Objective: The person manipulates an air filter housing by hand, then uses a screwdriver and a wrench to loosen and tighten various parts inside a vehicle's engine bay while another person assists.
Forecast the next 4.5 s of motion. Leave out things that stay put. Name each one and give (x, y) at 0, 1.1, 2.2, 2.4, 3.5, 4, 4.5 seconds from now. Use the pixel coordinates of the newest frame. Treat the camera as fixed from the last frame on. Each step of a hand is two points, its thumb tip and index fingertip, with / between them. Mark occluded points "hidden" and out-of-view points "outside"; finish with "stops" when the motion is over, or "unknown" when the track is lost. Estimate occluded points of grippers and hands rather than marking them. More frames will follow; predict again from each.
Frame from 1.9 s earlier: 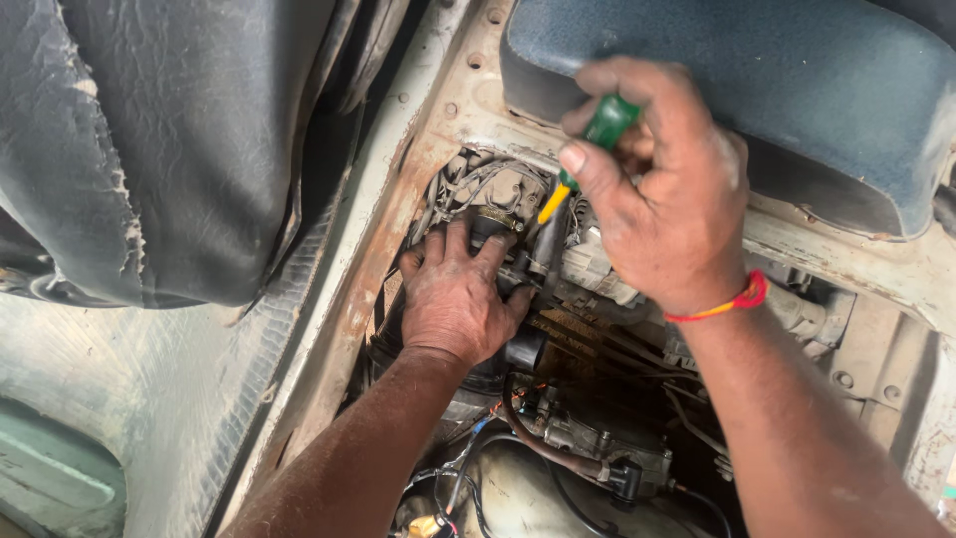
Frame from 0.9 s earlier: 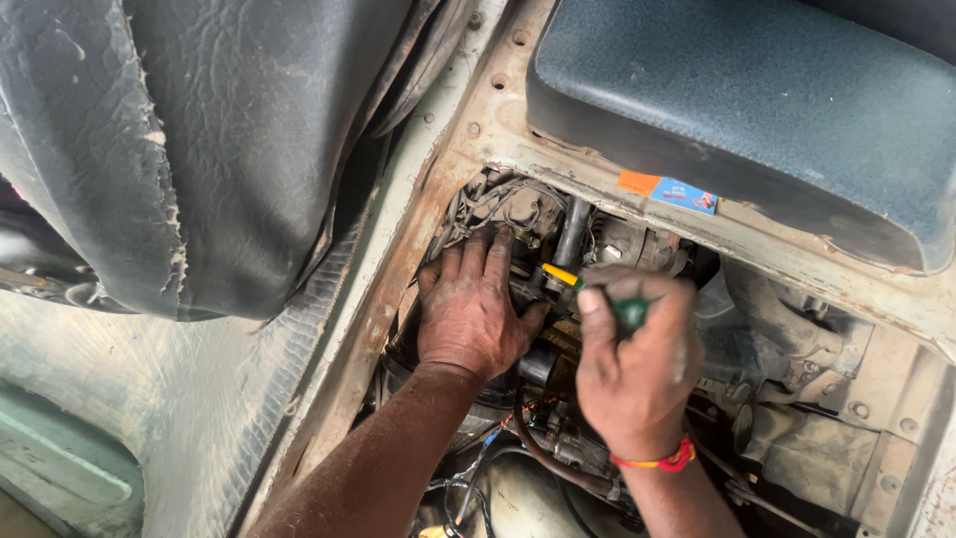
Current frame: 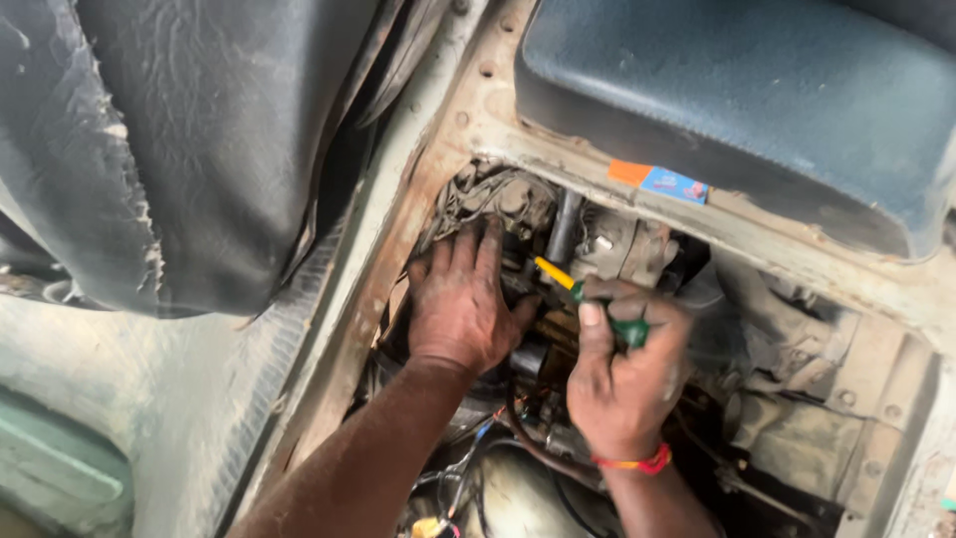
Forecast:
green and yellow screwdriver: (584, 294) (586, 179) (553, 163) (549, 152) (522, 157) (514, 163) (527, 164)
left hand: (538, 312)/(491, 221) (535, 306)/(510, 222) (536, 305)/(516, 223) (535, 303)/(514, 226) (536, 306)/(515, 240) stops
right hand: (593, 305)/(630, 308) (586, 147)/(604, 109) (545, 150)/(542, 102) (543, 136)/(562, 100) (523, 130)/(521, 75) (490, 131)/(493, 83) (507, 135)/(531, 95)

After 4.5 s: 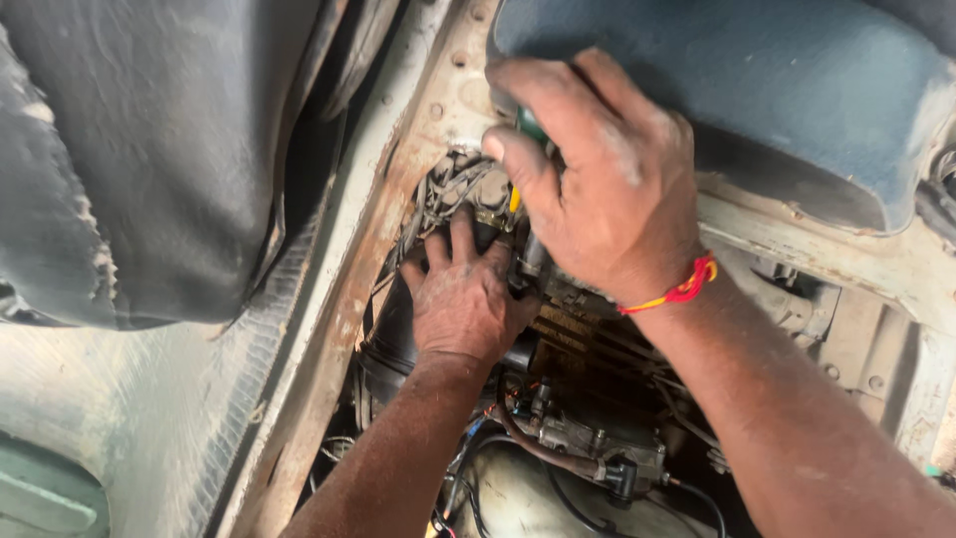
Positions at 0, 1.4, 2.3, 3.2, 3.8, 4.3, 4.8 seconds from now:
green and yellow screwdriver: (521, 161) (509, 151) (516, 157) (498, 157) (510, 150) (508, 154) (511, 147)
right hand: (500, 131)/(524, 89) (498, 100)/(517, 70) (501, 112)/(514, 67) (477, 109)/(514, 96) (490, 93)/(523, 86) (490, 99)/(507, 69) (493, 111)/(499, 71)

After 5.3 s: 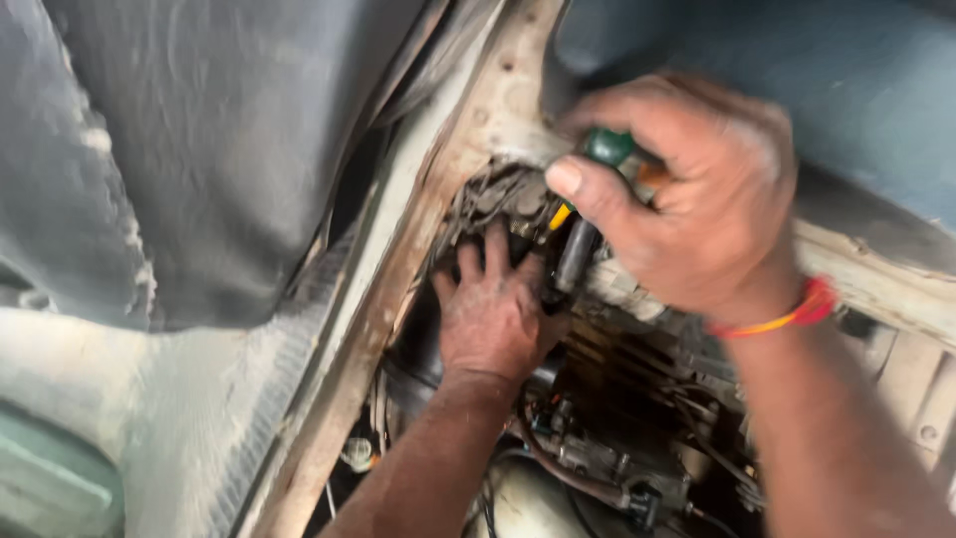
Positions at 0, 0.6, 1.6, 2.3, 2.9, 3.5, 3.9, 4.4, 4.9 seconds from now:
green and yellow screwdriver: (580, 187) (629, 137) (575, 191) (571, 173) (571, 179) (588, 206) (624, 195) (570, 175) (582, 165)
black cylindrical air filter housing: (463, 353) (464, 349) (467, 345) (467, 345) (469, 346) (473, 354) (468, 336) (464, 343) (465, 332)
left hand: (561, 326)/(530, 249) (557, 306)/(537, 250) (565, 315)/(536, 244) (562, 329)/(537, 248) (564, 324)/(538, 255) (567, 328)/(540, 253) (567, 324)/(540, 253) stops
right hand: (570, 159)/(590, 142) (619, 67)/(582, 133) (599, 91)/(593, 137) (603, 64)/(583, 130) (564, 111)/(546, 161) (591, 100)/(582, 163) (691, 77)/(630, 152) (603, 55)/(600, 125) (569, 77)/(556, 131)

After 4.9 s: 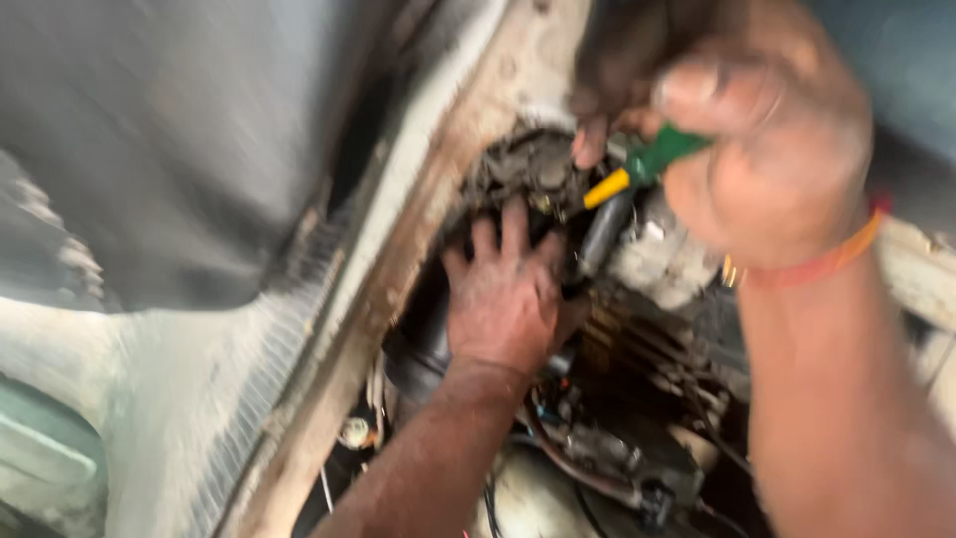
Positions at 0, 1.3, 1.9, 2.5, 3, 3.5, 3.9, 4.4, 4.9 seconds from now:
green and yellow screwdriver: (642, 167) (618, 199) (638, 192) (663, 196) (753, 167) (796, 146) (823, 134) (746, 157) (673, 178)
black cylindrical air filter housing: (472, 332) (473, 351) (472, 339) (466, 346) (500, 337) (540, 327) (517, 335) (525, 311) (524, 330)
left hand: (581, 323)/(554, 250) (578, 328)/(560, 241) (580, 326)/(556, 244) (565, 326)/(542, 250) (851, 225)/(797, 85) (769, 11)/(754, 96) outside/(807, 133) (684, 70)/(678, 127) outside/(731, 9)
right hand: (648, 54)/(609, 120) (627, 99)/(616, 145) (708, 71)/(651, 137) (850, 67)/(722, 146) (781, 141)/(638, 109) (484, 417)/(509, 351) (526, 407)/(544, 359) (546, 386)/(563, 354) (609, 336)/(627, 308)

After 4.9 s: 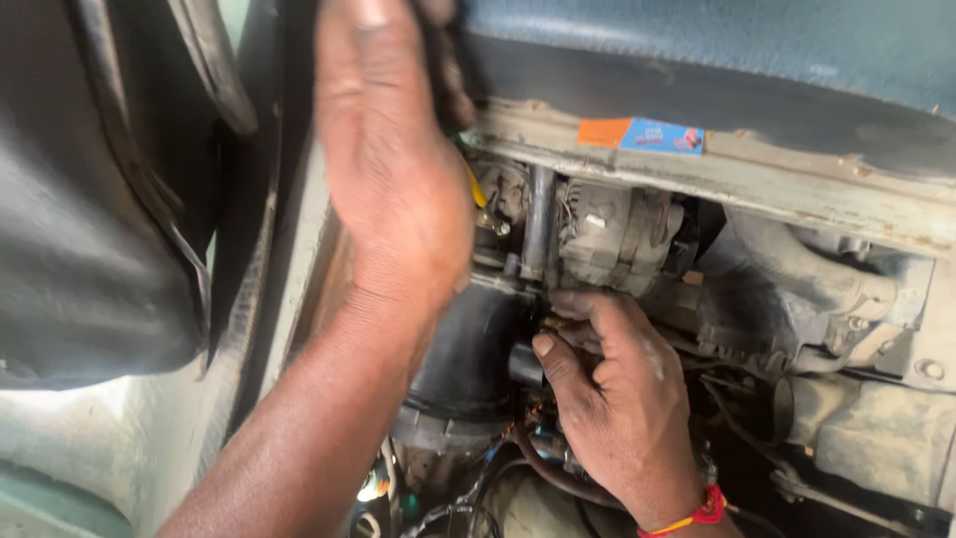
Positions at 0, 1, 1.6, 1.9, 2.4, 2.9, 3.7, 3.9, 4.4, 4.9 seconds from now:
green and yellow screwdriver: (466, 172) (469, 147) (464, 150) (470, 154) hidden hidden (539, 151) (537, 159) (534, 176) hidden
black cylindrical air filter housing: (466, 344) (465, 339) (465, 340) (466, 336) (476, 346) (463, 349) (454, 343) (471, 353) (457, 342) (508, 335)
left hand: outside/(455, 19) (387, 44)/(459, 65) (380, 62)/(455, 83) (399, 63)/(473, 79) (464, 45)/(514, 90) (638, 17)/(636, 111) outside/(588, 112) outside/(626, 59) outside/(590, 102) (511, 226)/(552, 240)

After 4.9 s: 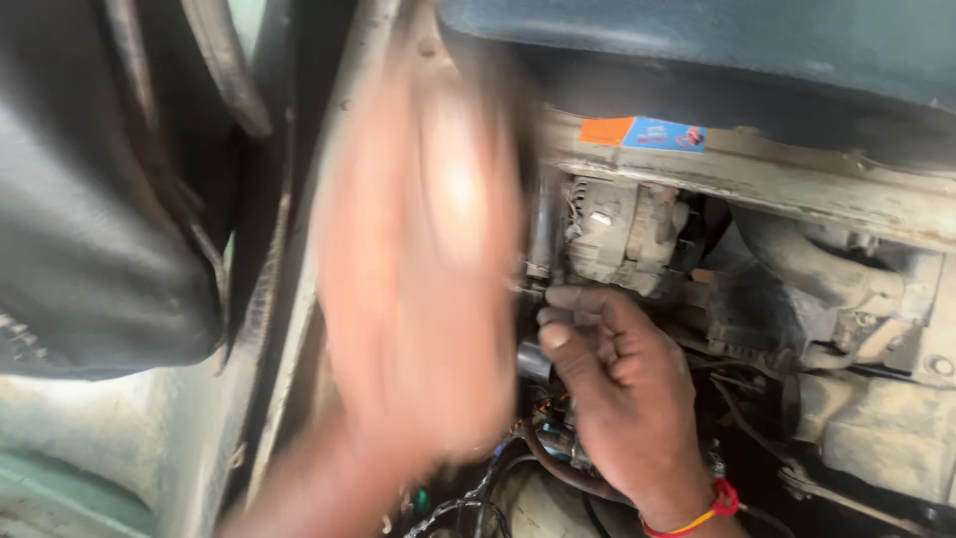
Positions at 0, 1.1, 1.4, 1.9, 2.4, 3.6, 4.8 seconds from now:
green and yellow screwdriver: hidden (578, 365) (582, 367) (581, 356) (589, 366) (597, 367) (585, 385)
black cylindrical air filter housing: (523, 336) (420, 347) (448, 360) (455, 352) (464, 360) (468, 366) (486, 337)
left hand: (527, 220)/(563, 237) (521, 329)/(447, 242) (517, 321)/(457, 215) (497, 314)/(452, 233) (509, 320)/(466, 239) (524, 316)/(453, 223) (509, 358)/(420, 300)
right hand: (551, 338)/(556, 311) (567, 337)/(548, 322) (565, 336)/(544, 324) (564, 332)/(545, 321) (564, 339)/(546, 325) (574, 344)/(557, 331) (549, 325)/(551, 325)

